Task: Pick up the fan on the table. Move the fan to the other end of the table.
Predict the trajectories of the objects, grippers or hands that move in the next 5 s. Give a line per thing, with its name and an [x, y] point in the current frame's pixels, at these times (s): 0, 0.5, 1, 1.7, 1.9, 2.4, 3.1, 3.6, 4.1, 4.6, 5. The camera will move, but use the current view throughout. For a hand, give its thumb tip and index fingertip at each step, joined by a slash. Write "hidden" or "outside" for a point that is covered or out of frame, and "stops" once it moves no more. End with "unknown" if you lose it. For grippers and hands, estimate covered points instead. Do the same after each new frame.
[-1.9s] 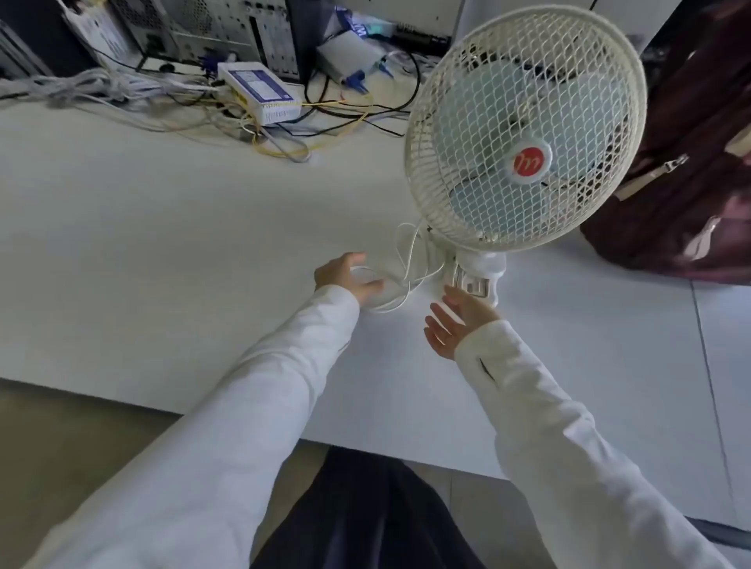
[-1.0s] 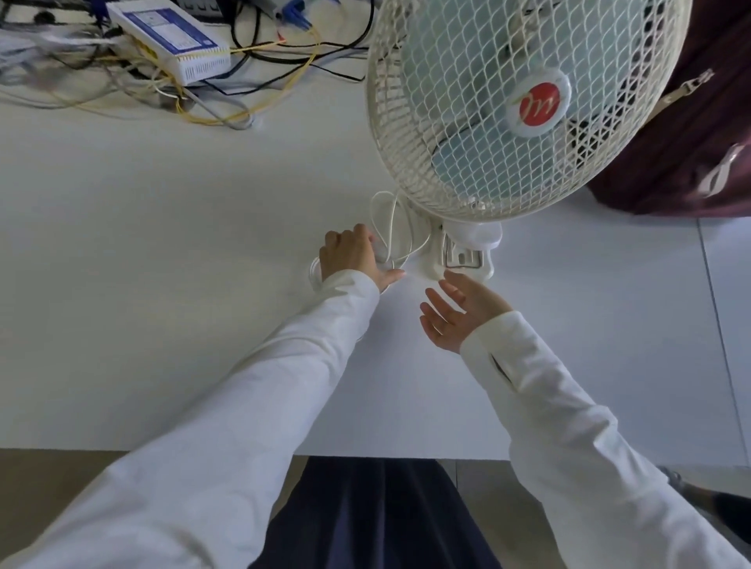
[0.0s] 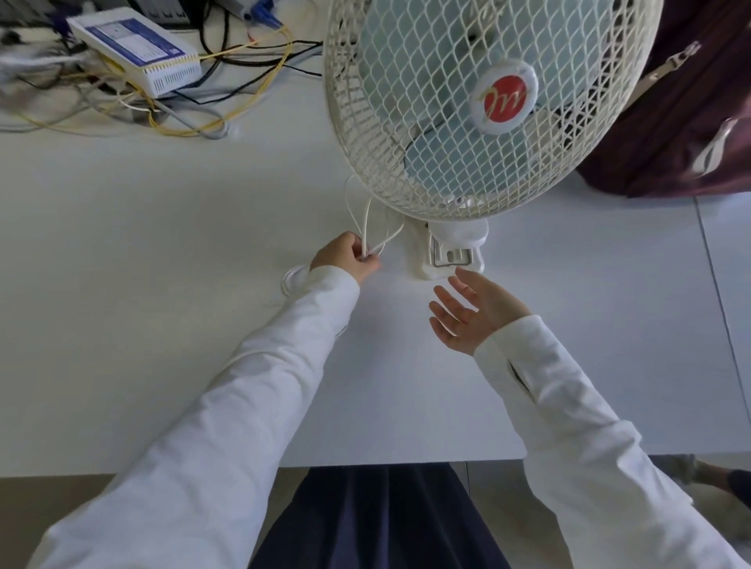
white clip fan with blue blades: [492, 91] [492, 91] [492, 91] [494, 76] [489, 70] [189, 134] outside outside hidden hidden hidden
white power cord with plug: [365, 246] [337, 230] [298, 127] [285, 25] [272, 29] outside hidden hidden hidden hidden hidden
left hand: [373, 255]/[370, 257] [359, 219]/[349, 235] [323, 122]/[314, 133] [393, 127]/[345, 88] [401, 112]/[331, 92] [41, 233]/[25, 186] outside unknown
right hand: [447, 272]/[444, 281] [515, 242]/[509, 252] [663, 79]/[631, 91] [583, 99]/[574, 50] [580, 85]/[565, 31] [326, 112]/[302, 63] outside outside outside unknown

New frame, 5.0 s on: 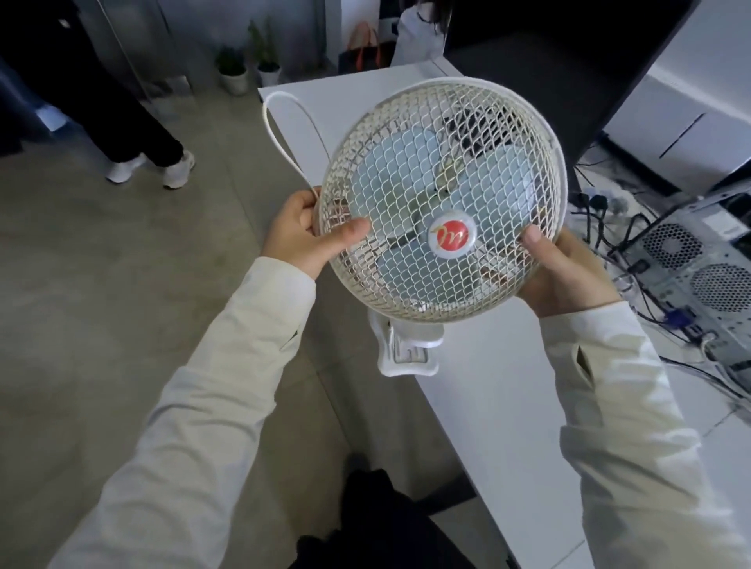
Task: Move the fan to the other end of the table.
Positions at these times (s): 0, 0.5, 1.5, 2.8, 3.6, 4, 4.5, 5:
white clip fan with blue blades: [442, 216] [406, 120] [347, 57] [360, 2] outside outside outside outside
white power cord with plug: [300, 172] [292, 76] [271, 5] outside outside outside outside outside
left hand: [384, 230]/[340, 198] [346, 113]/[322, 106] [293, 33]/[295, 38] outside outside outside outside outside
right hand: [515, 234]/[497, 212] [462, 124]/[454, 121] [373, 56]/[382, 65] outside/[381, 10] outside/[420, 4] outside/[427, 4] outside/[435, 7] outside/[441, 9]

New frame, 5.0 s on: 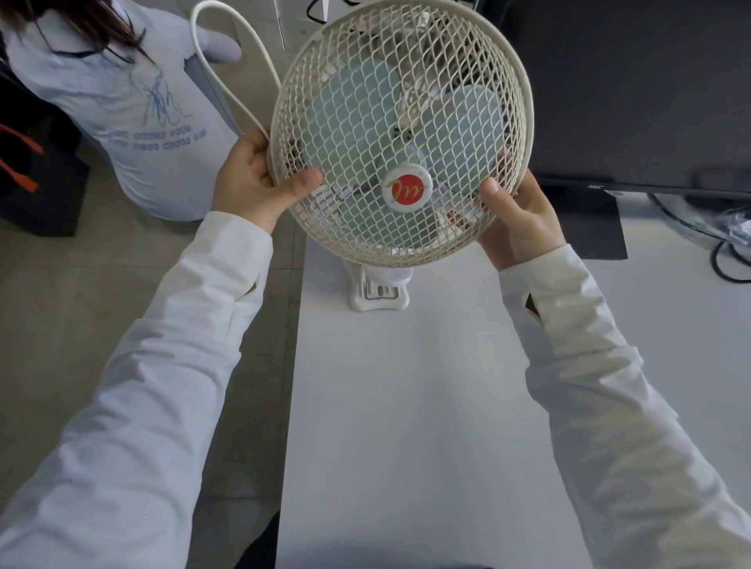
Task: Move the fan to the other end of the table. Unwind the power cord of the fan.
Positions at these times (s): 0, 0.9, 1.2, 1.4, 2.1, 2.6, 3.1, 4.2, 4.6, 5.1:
white clip fan with blue blades: [401, 155] [400, 147] [388, 148] [380, 151] [373, 137] stops
white power cord with plug: [253, 118] [252, 102] [243, 112] [236, 116] [237, 101] [231, 112] [234, 206] [275, 285] [307, 292] [339, 299]
left hand: [325, 173]/[290, 141] [324, 162]/[293, 130] [310, 165]/[282, 135] [303, 169]/[276, 140] [295, 149]/[278, 123] [280, 134]/[274, 135] [245, 211]/[254, 208] [275, 287]/[281, 287] [299, 281]/[309, 291] [327, 279]/[339, 291]
right hand: [472, 185]/[468, 157] [471, 177]/[469, 148] [455, 172]/[457, 148] [449, 172]/[452, 146] [436, 163]/[438, 137] [432, 158]/[438, 137] [490, 190]/[516, 186] [279, 278]/[287, 270] [291, 298]/[312, 290] [327, 296]/[336, 300]

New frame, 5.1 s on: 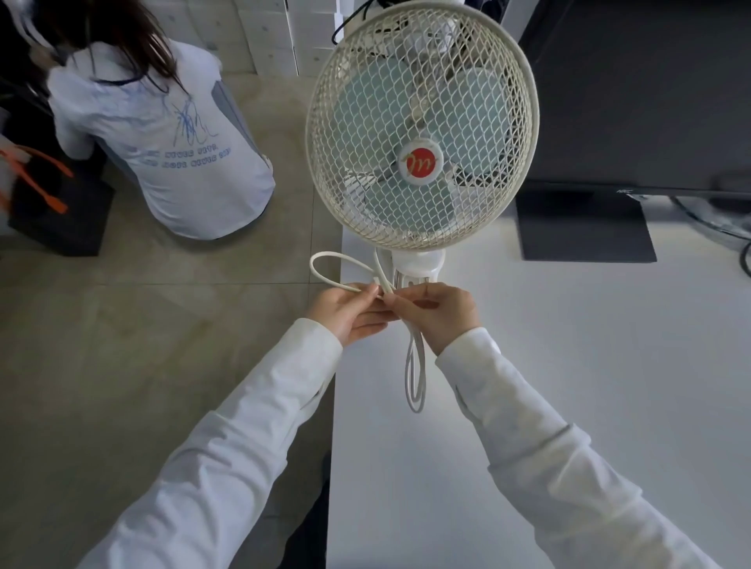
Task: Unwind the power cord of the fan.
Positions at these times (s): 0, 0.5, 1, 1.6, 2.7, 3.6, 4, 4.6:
white power cord with plug: [391, 299] [396, 300] [380, 301] [385, 295] [380, 315] [397, 325] [413, 349] [439, 413]
left hand: [377, 282]/[391, 291] [387, 290]/[395, 296] [373, 287]/[388, 297] [381, 290]/[381, 293] [354, 280]/[357, 291] [339, 281]/[364, 311] [336, 283]/[360, 306] [398, 350]/[418, 340]
right hand: [379, 297]/[390, 300] [383, 303]/[393, 317] [373, 282]/[369, 272] [396, 284]/[385, 277] [417, 305]/[415, 296] [409, 292]/[401, 283] [458, 305]/[454, 299] [526, 327]/[512, 332]

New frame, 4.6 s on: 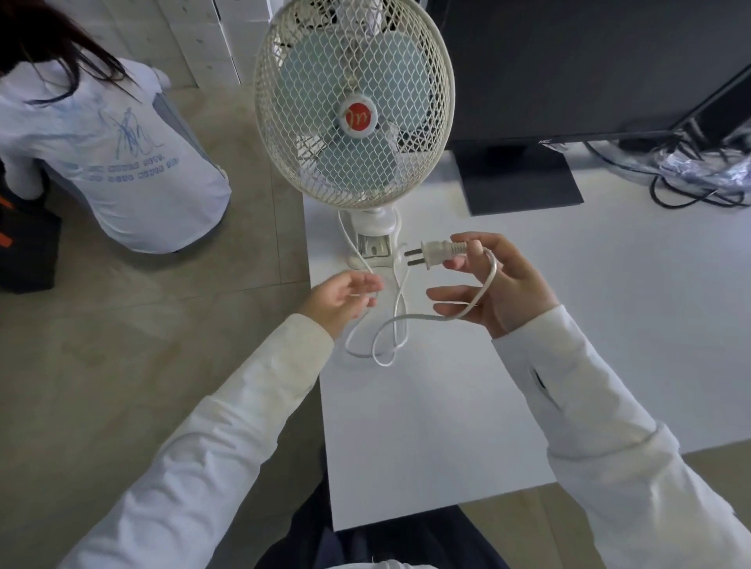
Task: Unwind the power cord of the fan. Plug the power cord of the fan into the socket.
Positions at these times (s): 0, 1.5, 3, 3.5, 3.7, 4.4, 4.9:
white clip fan with blue blades: [357, 110] [357, 110] [357, 110] [357, 110] [357, 110] [359, 106] [397, 124]
white power cord with plug: [401, 317] [400, 336] [486, 295] [494, 299] stops
left hand: [366, 292]/[382, 281] [315, 272]/[331, 275] [469, 331]/[488, 326] [452, 246]/[462, 244] [388, 176]/[382, 175] [312, 139]/[274, 124] [357, 176]/[302, 161]
right hand: [463, 237]/[451, 240] [569, 285]/[561, 280] [622, 285]/[619, 281] [597, 238]/[602, 233] [536, 179]/[542, 173] [420, 133]/[433, 110] [463, 132]/[460, 105]

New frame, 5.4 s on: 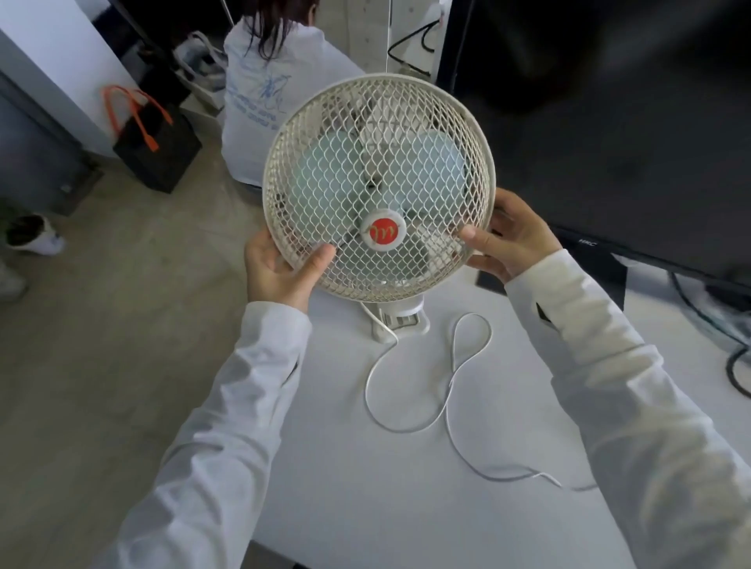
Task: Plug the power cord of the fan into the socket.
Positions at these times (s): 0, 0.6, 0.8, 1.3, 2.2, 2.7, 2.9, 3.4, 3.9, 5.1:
white clip fan with blue blades: [380, 206] [370, 204] [355, 201] stops
white power cord with plug: [451, 382] [451, 382] [451, 382] [451, 382] [455, 389] [488, 384] [490, 364] [580, 392] [698, 464] outside
left hand: [331, 252]/[287, 227] [331, 257]/[288, 233] [326, 319]/[290, 294] [431, 393]/[427, 382] [454, 391]/[450, 390] [485, 382]/[489, 384] [485, 350]/[490, 352] [595, 384]/[605, 385] [613, 380]/[612, 448] outside
right hand: [455, 230]/[466, 195] [452, 225]/[467, 195] [501, 305]/[516, 283] [606, 480]/[631, 490] [475, 410]/[475, 397] [465, 408]/[468, 405] [478, 417]/[485, 421] [602, 378]/[609, 359] outside outside

